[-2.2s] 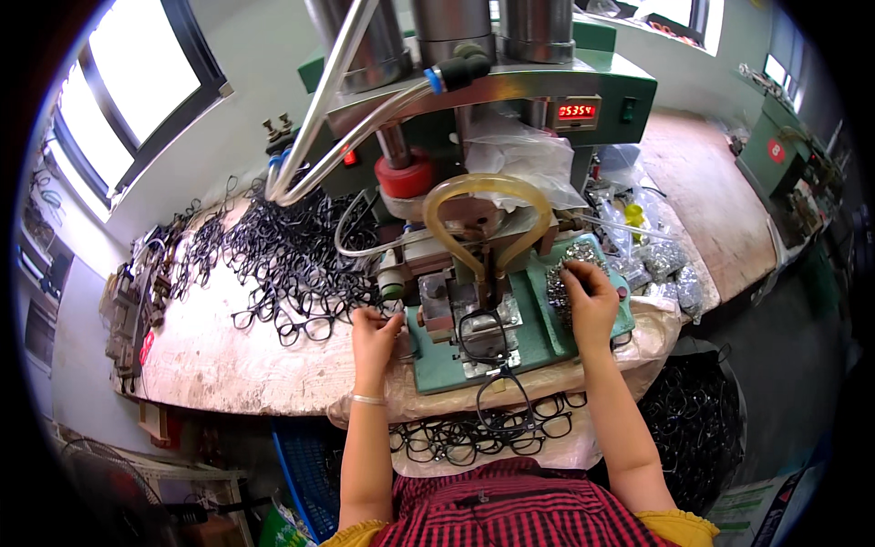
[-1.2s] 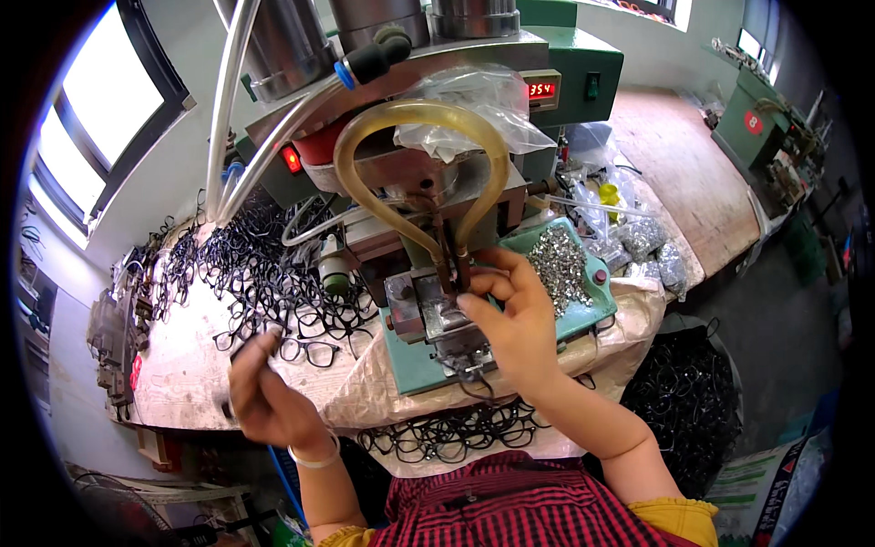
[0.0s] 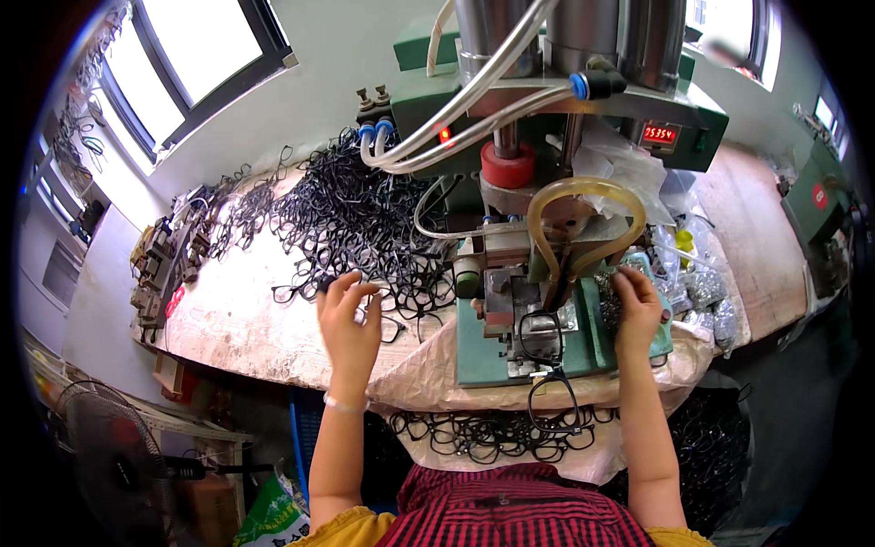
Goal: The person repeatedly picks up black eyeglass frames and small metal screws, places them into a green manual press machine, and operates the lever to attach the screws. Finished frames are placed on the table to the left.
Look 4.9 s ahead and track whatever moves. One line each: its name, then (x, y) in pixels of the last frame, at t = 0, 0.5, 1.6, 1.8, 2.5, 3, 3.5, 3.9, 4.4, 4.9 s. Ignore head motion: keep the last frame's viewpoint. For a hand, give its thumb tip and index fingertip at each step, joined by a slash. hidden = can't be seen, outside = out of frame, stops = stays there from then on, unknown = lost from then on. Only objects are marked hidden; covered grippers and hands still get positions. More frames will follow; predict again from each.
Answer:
black eyeglass frame: (375, 323) (381, 320) (550, 374) (551, 376) (551, 373) (551, 373) (551, 373) hidden hidden hidden
black eyeglass frame: hidden hidden (375, 321) (375, 321) (375, 321) (357, 331) (347, 301) (542, 371) (536, 375) (545, 374)
left hand: (377, 296)/(374, 292) (381, 278)/(373, 272) (545, 386)/(559, 380) (544, 387)/(557, 377) (426, 296)/(422, 287) (336, 310)/(334, 312) (358, 325)/(355, 302) (536, 394)/(554, 385) (525, 400)/(541, 388) (341, 310)/(343, 304)
right hand: (625, 280)/(626, 273) (649, 342)/(651, 335) (629, 315)/(634, 306) (608, 307)/(611, 300) (617, 286)/(617, 277) (626, 340)/(629, 327) (559, 308)/(577, 265) (617, 309)/(625, 294) (626, 284)/(631, 273) (624, 288)/(622, 280)

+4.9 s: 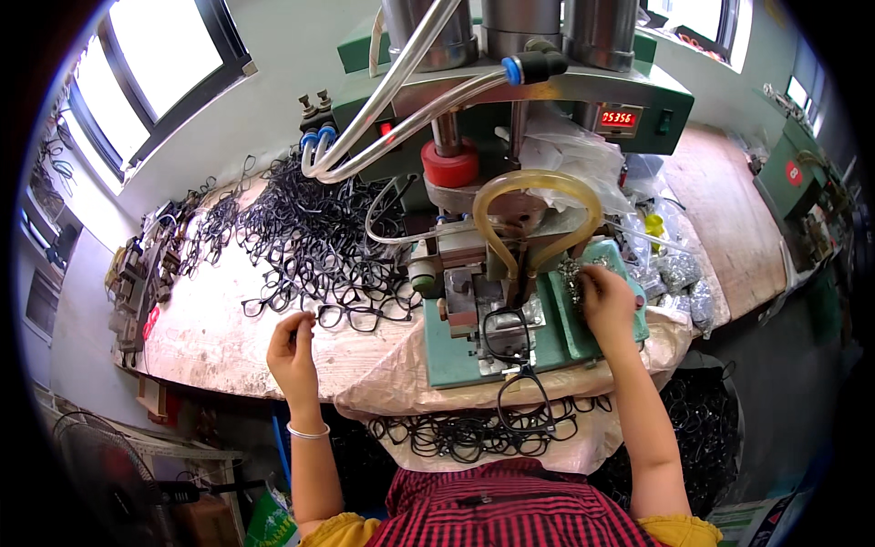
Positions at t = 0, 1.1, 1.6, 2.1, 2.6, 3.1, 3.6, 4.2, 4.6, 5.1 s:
black eyeglass frame: hidden (345, 338) (522, 368) (515, 375) (515, 375) (515, 375) (515, 375) hidden hidden hidden
black eyeglass frame: hidden hidden hidden hidden (274, 310) (341, 315) (391, 399) (512, 371) stops
left hand: (306, 322)/(308, 315) (361, 294)/(376, 286) (529, 350)/(533, 365) (386, 403)/(394, 403) (285, 336)/(298, 319) (339, 299)/(338, 298) (388, 368)/(411, 377) (520, 343)/(532, 360) (274, 365)/(284, 362) (324, 337)/(326, 325)
right hand: (591, 277)/(589, 269) (522, 303)/(549, 250) (596, 298)/(602, 289) (605, 283)/(606, 272) (600, 269)/(599, 264) (552, 301)/(555, 285) (520, 314)/(546, 262) (569, 296)/(572, 284) (639, 291)/(632, 279) (623, 308)/(626, 298)

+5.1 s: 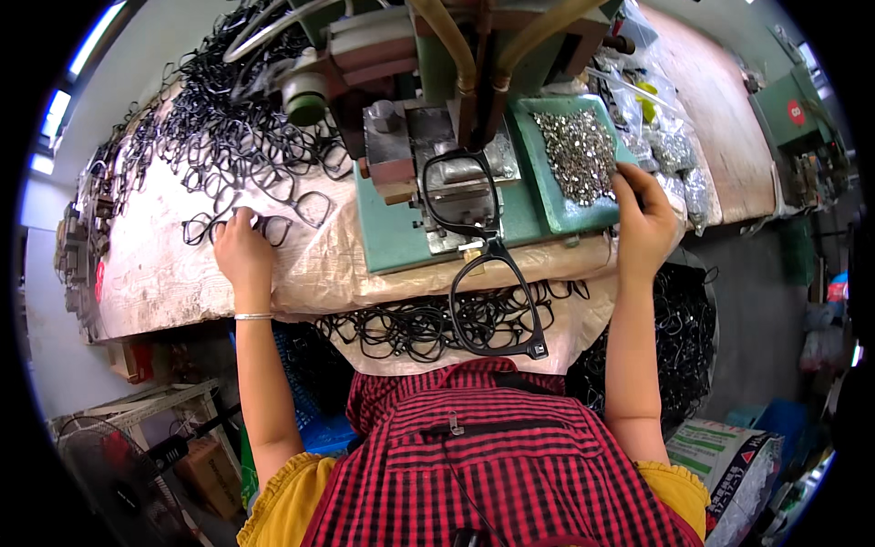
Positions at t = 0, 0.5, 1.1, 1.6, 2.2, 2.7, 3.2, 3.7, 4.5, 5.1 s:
black eyeglass frame: (260, 228) (268, 201) (235, 105) (474, 249) (479, 260) (479, 260) (479, 260) (479, 260) hidden hidden
black eyeglass frame: hidden hidden hidden hidden hidden (196, 227) (227, 214) (285, 253) (477, 256) (482, 254)
black eyeglass frame: hidden hidden hidden (192, 236) (192, 236) (192, 236) (192, 236) (192, 236) (192, 236) (240, 238)
left hand: (251, 231)/(252, 215) (267, 204)/(282, 196) (291, 128)/(282, 106) (480, 267)/(496, 257) (295, 287)/(285, 269) (200, 223)/(202, 218) (234, 211)/(224, 211) (209, 435)/(231, 288) (517, 327)/(496, 296) (250, 265)/(247, 238)
right hand: (617, 179)/(621, 167) (509, 134)/(521, 101) (476, 150)/(512, 90) (575, 158)/(580, 134) (585, 152)/(584, 137) (575, 130)/(576, 121) (546, 151)/(545, 133) (483, 144)/(512, 89) (555, 152)/(562, 136) (581, 136)/(582, 126)

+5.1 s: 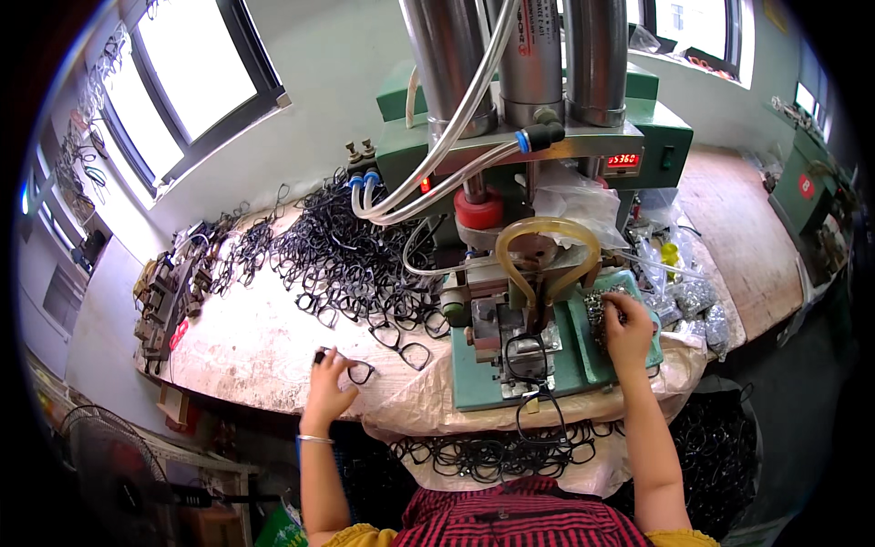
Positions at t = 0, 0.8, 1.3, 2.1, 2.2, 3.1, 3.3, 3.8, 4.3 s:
black eyeglass frame: (346, 366) (394, 342) (461, 391) (534, 393) (534, 393) (534, 393) (534, 393) hidden hidden
black eyeglass frame: hidden hidden hidden hidden hidden (352, 325) (365, 335) (526, 387) (533, 390)
left hand: (351, 388)/(353, 368) (392, 343)/(394, 334) (485, 377)/(497, 382) (341, 384)/(337, 374) (363, 339)/(358, 329) (360, 310)/(360, 316) (359, 325)/(367, 332) (536, 407)/(541, 396) (499, 409)/(510, 401)
right hand: (609, 307)/(609, 299) (544, 328)/(553, 304) (568, 331)/(574, 305) (638, 326)/(639, 320) (616, 309)/(614, 301) (553, 323)/(563, 302) (545, 328)/(560, 300) (600, 326)/(603, 312) (596, 310)/(599, 304)

